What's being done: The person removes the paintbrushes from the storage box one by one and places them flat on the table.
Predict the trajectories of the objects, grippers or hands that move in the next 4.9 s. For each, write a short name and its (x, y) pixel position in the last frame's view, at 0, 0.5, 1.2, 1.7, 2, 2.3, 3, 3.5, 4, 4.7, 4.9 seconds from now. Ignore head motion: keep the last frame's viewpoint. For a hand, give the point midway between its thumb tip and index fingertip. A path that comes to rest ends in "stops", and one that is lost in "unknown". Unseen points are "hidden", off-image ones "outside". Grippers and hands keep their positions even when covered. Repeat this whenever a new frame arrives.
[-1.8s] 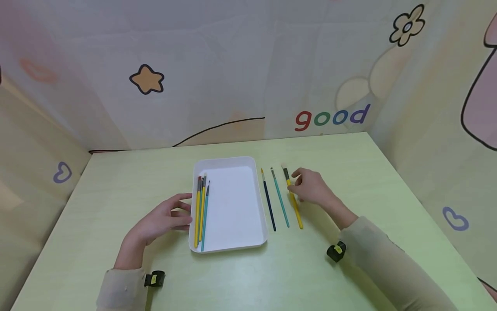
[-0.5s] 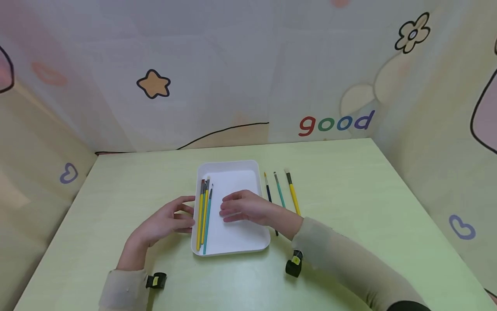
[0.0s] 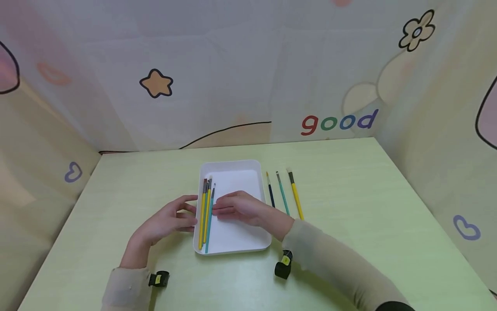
yellow paintbrush with reddish-brown bristles: (203, 214) (203, 214) (203, 214) (203, 214) (202, 212) (202, 211) (202, 210) (209, 205) (217, 208) (241, 203) (243, 204)
right hand: (220, 200) (216, 200) (212, 205) (211, 208) (208, 207) (208, 208) (208, 207) (213, 201) (220, 201) (243, 200) (246, 199)

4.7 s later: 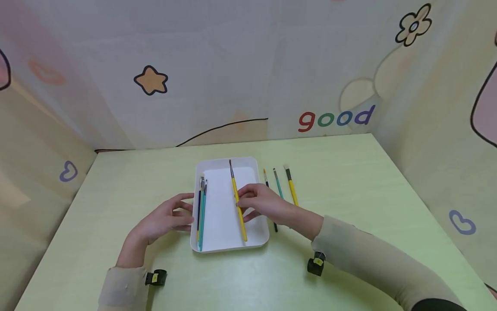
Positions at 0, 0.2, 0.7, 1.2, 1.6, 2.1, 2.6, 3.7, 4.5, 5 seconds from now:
yellow paintbrush with reddish-brown bristles: (238, 200) (241, 201) (250, 200) (256, 200) (266, 198) (280, 195) (295, 192) (306, 194) (304, 196) (301, 196)
right hand: (240, 197) (243, 197) (252, 196) (257, 197) (267, 194) (280, 190) (293, 186) (304, 191) (304, 191) (299, 191)

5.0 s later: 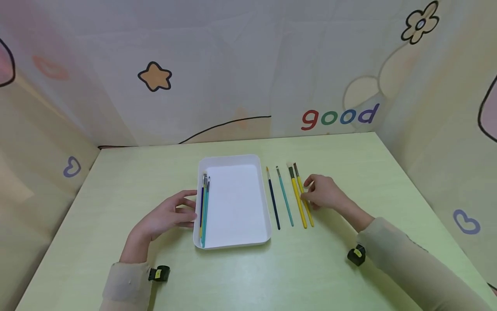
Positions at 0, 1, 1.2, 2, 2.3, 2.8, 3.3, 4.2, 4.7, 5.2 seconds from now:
right hand: (302, 190) (303, 185) (296, 181) (245, 189) (233, 198) (218, 201) (214, 198) (207, 202) stops

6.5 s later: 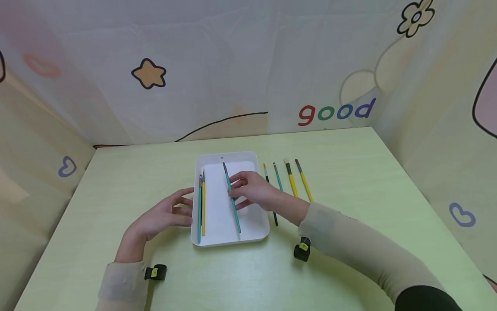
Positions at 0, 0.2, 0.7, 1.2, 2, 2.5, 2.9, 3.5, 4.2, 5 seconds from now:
thin teal paintbrush: (231, 196) (239, 192) (262, 187) (281, 184) (313, 184) (320, 186) stops
right hand: (233, 186) (240, 182) (261, 176) (278, 175) (308, 175) (314, 177) (314, 180) (314, 180) (304, 174) (255, 175)

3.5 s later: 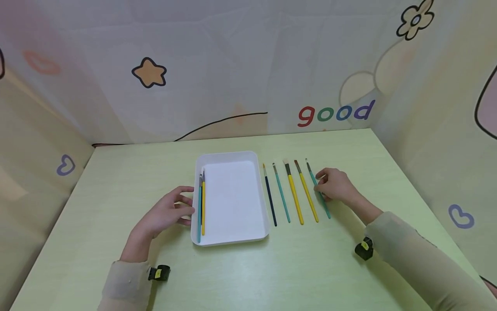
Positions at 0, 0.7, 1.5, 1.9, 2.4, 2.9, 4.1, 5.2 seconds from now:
yellow paintbrush with flat pale bristles: (203, 202) (203, 202) (203, 202) (203, 202) (203, 202) (201, 202) (201, 203) (230, 189)
right hand: (313, 181) (303, 174) (254, 176) (232, 185) (215, 192) (207, 192) (206, 201) (234, 186)

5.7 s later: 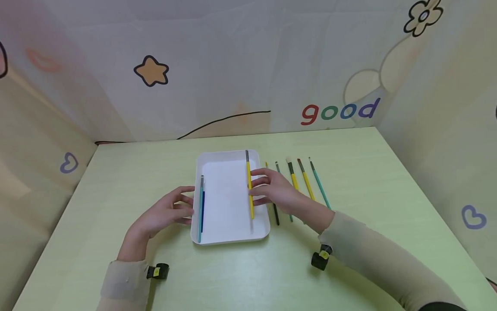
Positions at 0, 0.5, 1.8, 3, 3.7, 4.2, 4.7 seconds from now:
yellow paintbrush with flat pale bristles: (249, 184) (274, 181) (326, 180) (333, 187) stops
right hand: (252, 180) (275, 177) (323, 178) (329, 186) (328, 181) (294, 171) (265, 172)

